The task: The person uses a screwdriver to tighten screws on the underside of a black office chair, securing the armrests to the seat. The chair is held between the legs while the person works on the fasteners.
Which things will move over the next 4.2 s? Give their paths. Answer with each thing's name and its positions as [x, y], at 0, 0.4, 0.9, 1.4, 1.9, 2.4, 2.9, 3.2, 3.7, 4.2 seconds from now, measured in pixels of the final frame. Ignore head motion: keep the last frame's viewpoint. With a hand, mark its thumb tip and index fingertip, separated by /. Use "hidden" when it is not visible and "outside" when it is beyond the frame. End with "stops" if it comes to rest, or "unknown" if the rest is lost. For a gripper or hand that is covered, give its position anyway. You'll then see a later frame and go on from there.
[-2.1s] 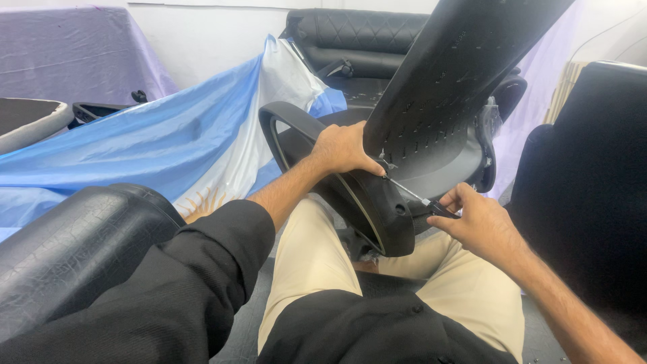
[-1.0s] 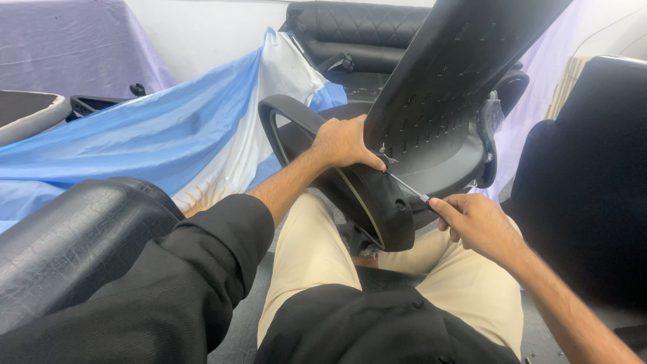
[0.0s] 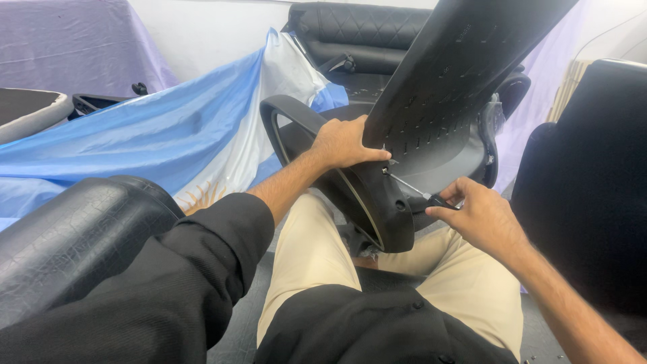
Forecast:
right hand: [430, 211]/[447, 201] [429, 208]/[440, 217] [428, 202]/[434, 215] [432, 207]/[443, 215] [427, 210]/[443, 207] [426, 215]/[443, 206] [424, 212]/[440, 208] [424, 207]/[439, 207] [427, 215]/[444, 205] [428, 207]/[438, 211]

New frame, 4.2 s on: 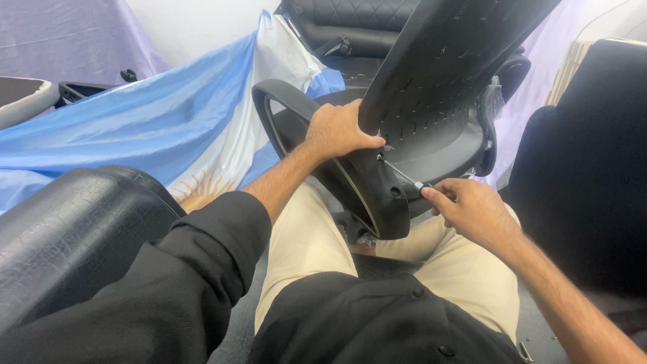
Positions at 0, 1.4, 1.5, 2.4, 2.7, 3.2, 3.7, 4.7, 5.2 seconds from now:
left hand: [380, 144]/[358, 115] [380, 144]/[358, 115] [380, 145]/[359, 115] [380, 145]/[360, 114] [381, 145]/[358, 116] [380, 148]/[356, 119] [373, 162]/[353, 155] [363, 166]/[350, 153] [363, 166]/[352, 154]
right hand: [425, 196]/[436, 200] [422, 204]/[440, 192] [423, 203]/[440, 193] [425, 196]/[432, 210] [418, 205]/[437, 201] [423, 200]/[434, 203] [430, 212]/[440, 196] [424, 198]/[435, 189] [423, 197]/[435, 187]

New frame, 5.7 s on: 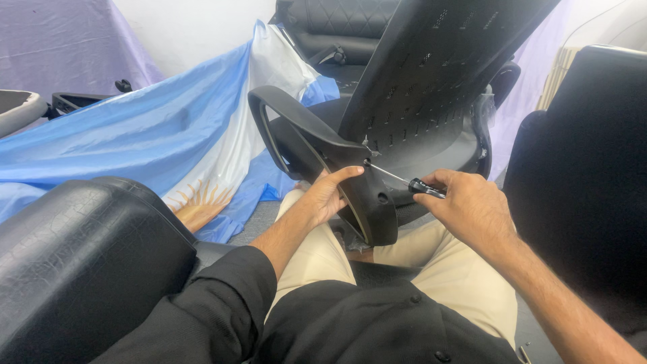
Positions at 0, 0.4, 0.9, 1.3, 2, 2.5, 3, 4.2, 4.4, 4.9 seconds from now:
left hand: [360, 173]/[347, 159] [360, 172]/[348, 159] [360, 172]/[349, 159] [370, 188]/[360, 178] [371, 188]/[360, 184] stops
right hand: [421, 201]/[429, 188] [418, 198]/[425, 200] [413, 197]/[422, 201] [416, 203]/[428, 187] [413, 203]/[427, 189] [412, 192]/[424, 209] [412, 191]/[420, 209] [408, 192]/[425, 197] [407, 190]/[420, 218] [411, 192]/[426, 197]

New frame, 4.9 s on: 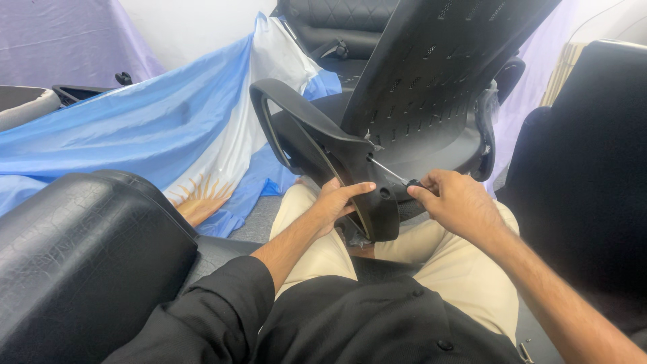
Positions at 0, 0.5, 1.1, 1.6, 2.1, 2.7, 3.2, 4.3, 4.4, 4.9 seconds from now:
right hand: [411, 190]/[427, 194] [409, 197]/[427, 186] [406, 199]/[423, 193] [405, 197]/[422, 193] [408, 190]/[416, 209] [408, 190]/[416, 210] [408, 194]/[421, 198] [403, 202]/[418, 198] [404, 198]/[418, 205] [405, 204]/[421, 193]

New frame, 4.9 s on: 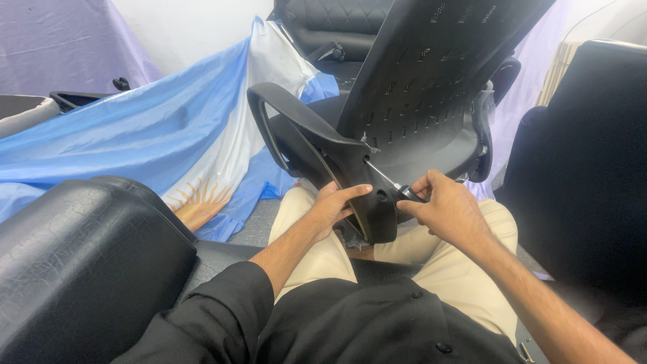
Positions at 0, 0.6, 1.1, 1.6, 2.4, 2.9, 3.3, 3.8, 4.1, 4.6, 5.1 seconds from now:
right hand: [403, 206]/[420, 193] [403, 197]/[415, 202] [404, 194]/[418, 202] [402, 199]/[421, 194] [403, 201]/[420, 201] [401, 203]/[420, 191] [403, 189]/[411, 212] [404, 190]/[415, 201] [401, 193]/[410, 202] [403, 187]/[397, 210] [401, 196]/[411, 210]

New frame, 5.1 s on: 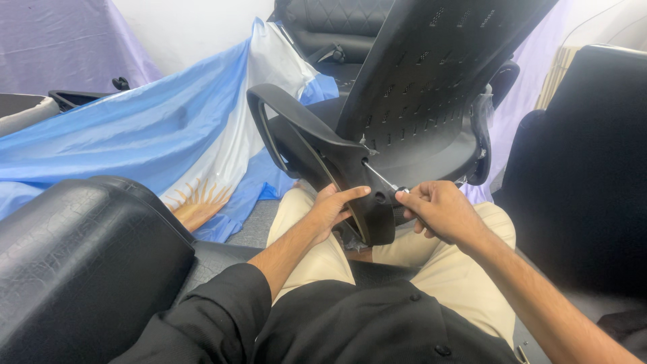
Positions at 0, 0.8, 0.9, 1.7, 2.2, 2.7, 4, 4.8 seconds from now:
left hand: [365, 190]/[361, 186] [373, 201]/[361, 191] [372, 200]/[356, 194] [373, 200]/[360, 193] [373, 200]/[362, 190] [374, 200]/[362, 190] [372, 199]/[363, 188] [350, 164]/[342, 149]
right hand: [400, 197]/[410, 211] [401, 192]/[403, 211] [399, 194]/[407, 206] [398, 203]/[414, 196] [397, 189]/[398, 207] [395, 202]/[409, 201] [402, 186]/[394, 204] [401, 203]/[411, 187]

